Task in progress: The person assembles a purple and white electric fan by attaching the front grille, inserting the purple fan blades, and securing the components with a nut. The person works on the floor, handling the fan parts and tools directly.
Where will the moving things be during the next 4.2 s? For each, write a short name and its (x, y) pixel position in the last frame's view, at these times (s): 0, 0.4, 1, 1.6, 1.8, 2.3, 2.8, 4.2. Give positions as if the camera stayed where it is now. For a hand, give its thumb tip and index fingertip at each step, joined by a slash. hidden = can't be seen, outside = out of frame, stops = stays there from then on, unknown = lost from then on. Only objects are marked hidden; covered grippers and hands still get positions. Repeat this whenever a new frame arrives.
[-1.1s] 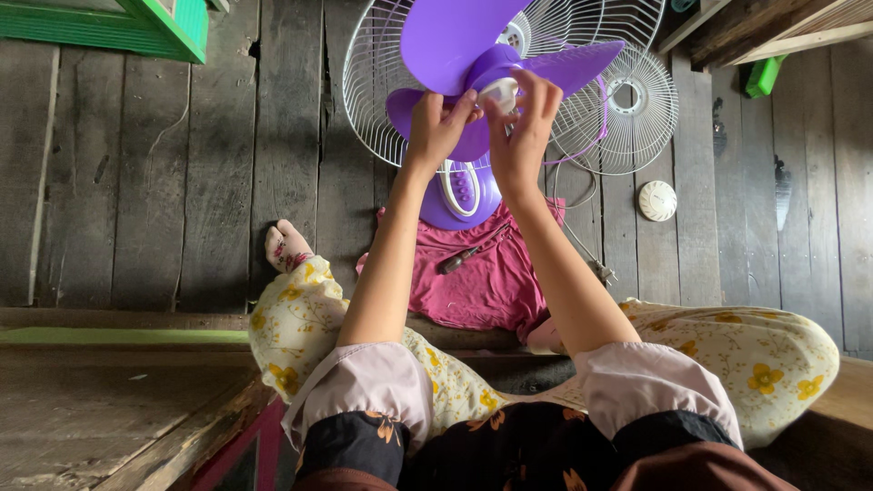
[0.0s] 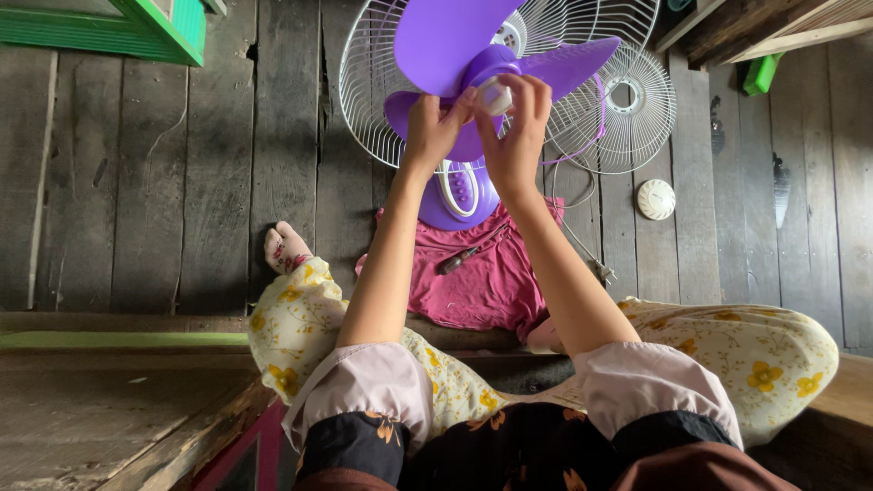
right hand: (482, 105)/(503, 81) (485, 110)/(499, 91) (486, 112)/(492, 90) (488, 106)/(514, 84) (516, 94)/(516, 97) (509, 100)/(520, 86) (512, 105)/(516, 94) (497, 90)/(512, 89)

